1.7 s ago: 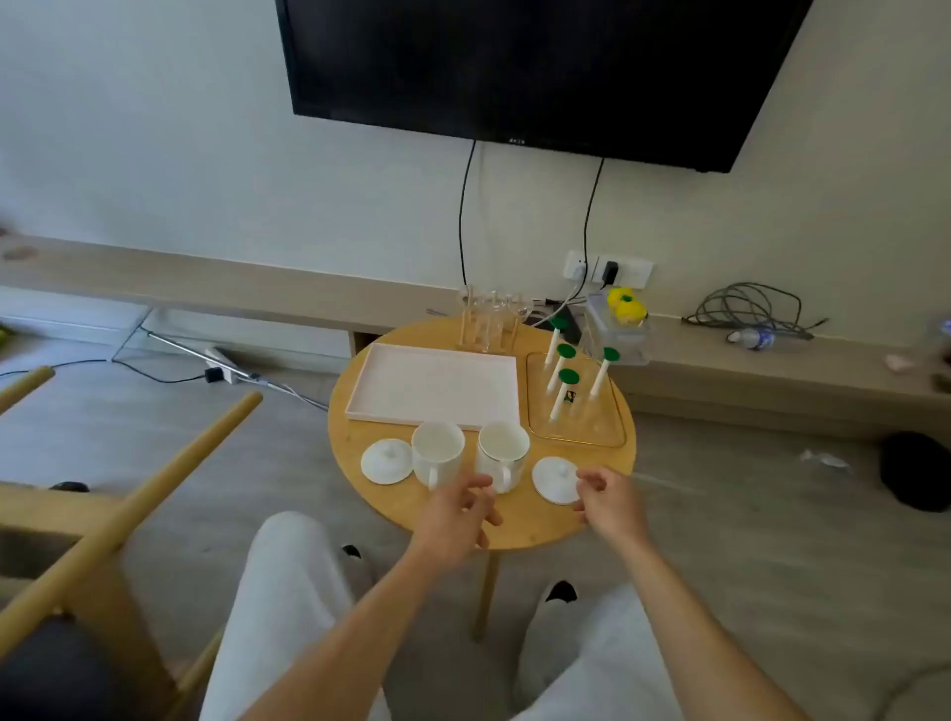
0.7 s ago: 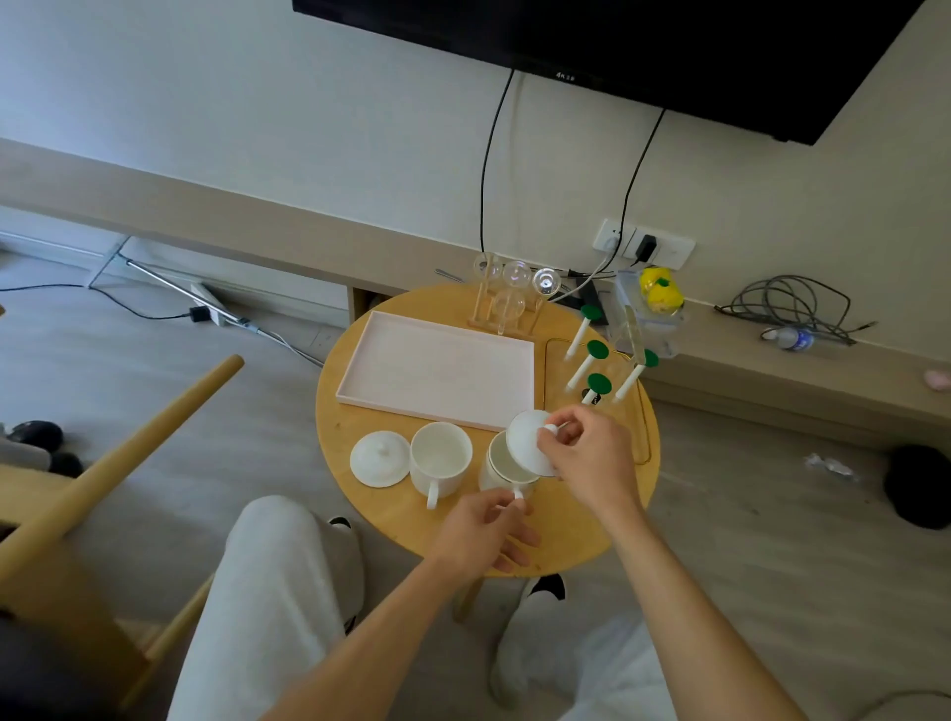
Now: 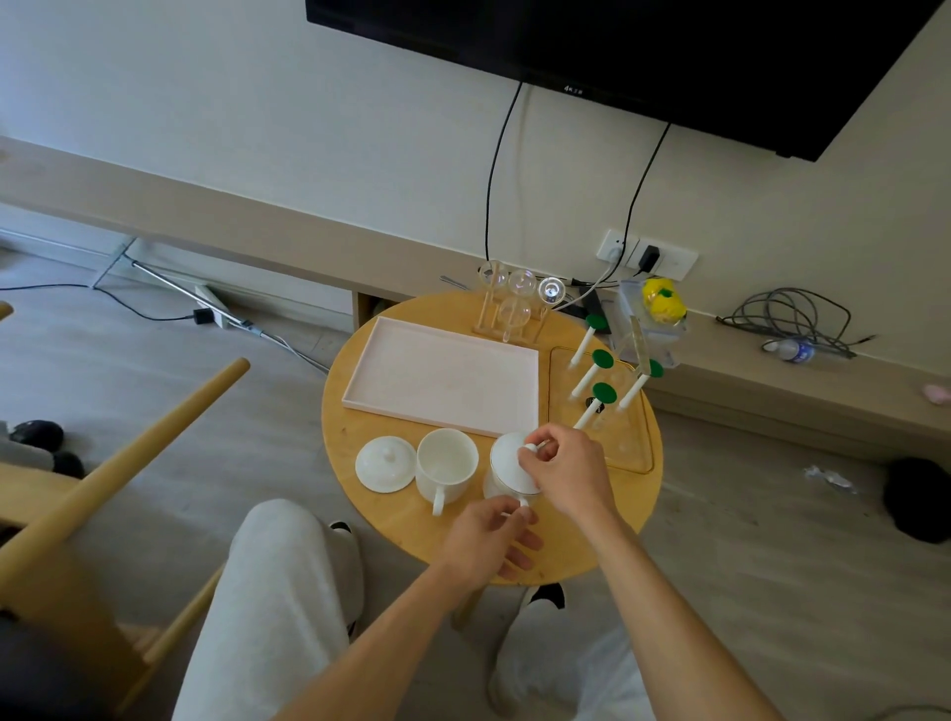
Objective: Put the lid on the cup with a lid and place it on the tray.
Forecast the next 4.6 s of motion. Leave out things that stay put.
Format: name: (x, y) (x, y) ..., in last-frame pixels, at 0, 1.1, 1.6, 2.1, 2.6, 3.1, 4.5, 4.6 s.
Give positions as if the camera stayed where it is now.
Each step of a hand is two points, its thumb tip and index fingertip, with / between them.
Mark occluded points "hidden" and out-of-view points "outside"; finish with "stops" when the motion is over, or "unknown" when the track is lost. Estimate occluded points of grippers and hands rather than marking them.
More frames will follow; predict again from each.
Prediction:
white ceramic cup with gold band: (507, 482) (520, 455) (426, 324) (391, 323) stops
larger white lid with knob: (519, 461) (536, 425) (439, 297) (397, 297) stops
smaller white lid with knob: (386, 464) (386, 464) (386, 464) (386, 464) (386, 464) (393, 466) (456, 457) (456, 457)
left hand: (524, 506)/(535, 523) (422, 423)/(441, 425) (349, 385)/(351, 379) (345, 385)/(346, 373) (345, 384)/(345, 373) (397, 431)/(398, 425) (458, 439)/(459, 428) (457, 435)/(456, 424)
right hand: (521, 448)/(528, 444) (538, 464)/(521, 489) (438, 323)/(425, 338) (393, 323)/(382, 331) (385, 329)/(375, 335) (422, 341)/(416, 347) (464, 489)/(457, 498) (456, 490)/(450, 499)

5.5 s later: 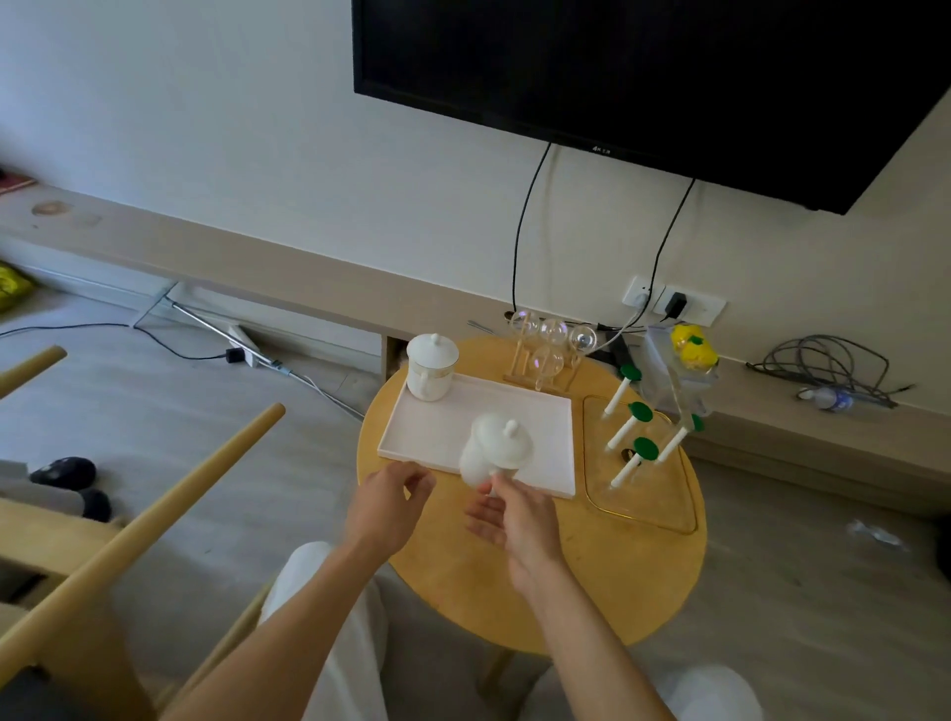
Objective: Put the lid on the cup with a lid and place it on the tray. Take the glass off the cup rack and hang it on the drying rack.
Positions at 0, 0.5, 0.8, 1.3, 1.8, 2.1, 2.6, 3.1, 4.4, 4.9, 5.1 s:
plain white ceramic cup: (486, 461) (486, 383) (478, 384) stops
smaller white lid with knob: (502, 439) (496, 362) (483, 362) stops
small clear glass cup: (581, 340) (581, 340) (581, 340) (581, 340) (581, 340) (581, 340) (581, 340) (581, 340) (633, 317) (729, 398) (720, 402)
left hand: (429, 474)/(430, 488) (425, 461)/(431, 458) (425, 457)/(430, 463) (430, 452)/(435, 453) (431, 454)/(435, 457) (430, 453)/(435, 456) (431, 452)/(435, 456) (486, 430)/(490, 437) (553, 407)/(554, 413) (570, 419)/(571, 425) (569, 422)/(571, 428)
right hand: (495, 475)/(477, 490) (487, 392)/(477, 398) (479, 394)/(468, 399) (478, 393)/(467, 397) (482, 394)/(467, 401) (483, 395)/(469, 401) (483, 392)/(469, 399) (548, 347)/(545, 346) (620, 322)/(630, 295) (722, 416)/(716, 378) (722, 424)/(708, 386)

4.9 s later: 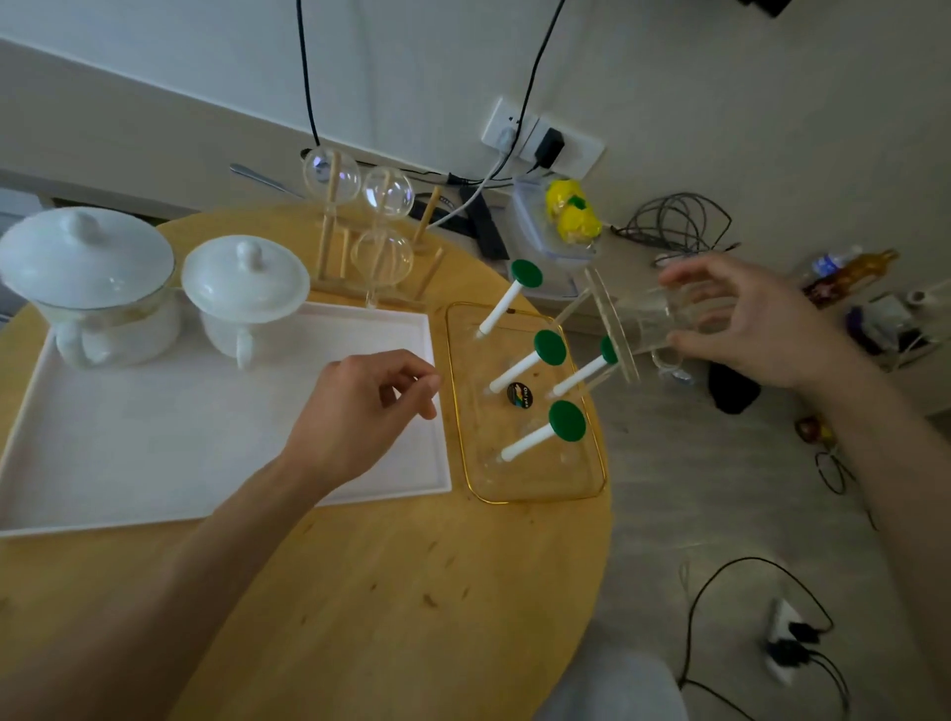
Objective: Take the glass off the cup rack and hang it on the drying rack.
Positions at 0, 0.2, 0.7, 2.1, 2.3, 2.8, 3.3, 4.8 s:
small clear glass cup: (676, 317) (664, 325) (625, 358) (607, 364) stops
small clear glass cup: (388, 193) (388, 193) (388, 193) (388, 193) (388, 193) (390, 176) (419, 132) (517, 267)
left hand: (436, 376)/(439, 384) (435, 381)/(439, 388) (436, 385)/(439, 390) (416, 371)/(421, 376) (411, 367)/(417, 375) (394, 356)/(405, 360) (396, 355)/(405, 358) (409, 364)/(419, 369)
right hand: (667, 347)/(659, 285) (667, 360)/(650, 299) (618, 391)/(599, 330) (621, 303)/(607, 247) (490, 219)/(485, 182) (349, 203)/(374, 166) (392, 143)/(428, 103) (484, 253)/(530, 259)

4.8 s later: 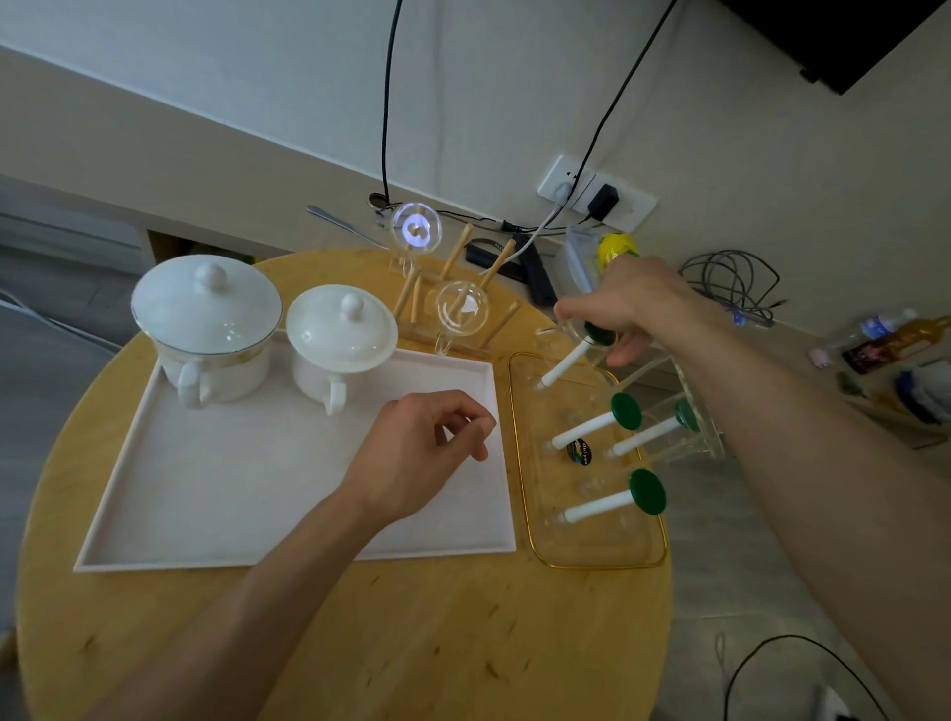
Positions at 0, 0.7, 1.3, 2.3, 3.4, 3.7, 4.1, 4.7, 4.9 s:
small clear glass cup: (461, 309) (461, 309) (457, 310) (657, 370) (611, 409) stops
left hand: (487, 419)/(494, 424) (484, 420)/(491, 426) (477, 416)/(484, 422) (506, 431)/(511, 438) (503, 432)/(508, 439) (501, 432)/(507, 438) (495, 429)/(501, 434) (476, 421)/(483, 429) (471, 415)/(479, 423)
right hand: (558, 310)/(603, 319) (499, 275)/(520, 247) (439, 335)/(430, 269) (608, 359)/(644, 342) (585, 411)/(616, 387) (583, 412)/(614, 386) (571, 365)/(601, 348) (395, 231)/(402, 190) (391, 241)/(399, 202)

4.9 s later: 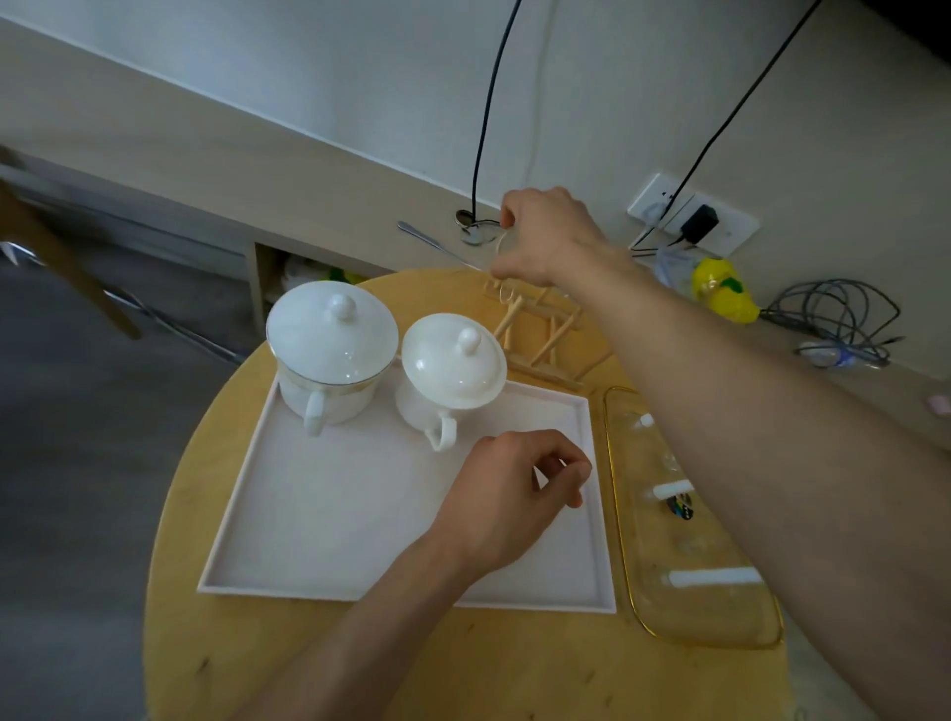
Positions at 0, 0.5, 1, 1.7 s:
small clear glass cup: (516, 250) (603, 207) (853, 514) (779, 586)
left hand: (581, 462)/(587, 470) (596, 482)/(604, 494) (627, 516)/(631, 531) (627, 522)/(631, 535)
right hand: (495, 266)/(505, 226) (579, 190)/(603, 160) (802, 449)/(840, 470) (739, 533)/(818, 573)

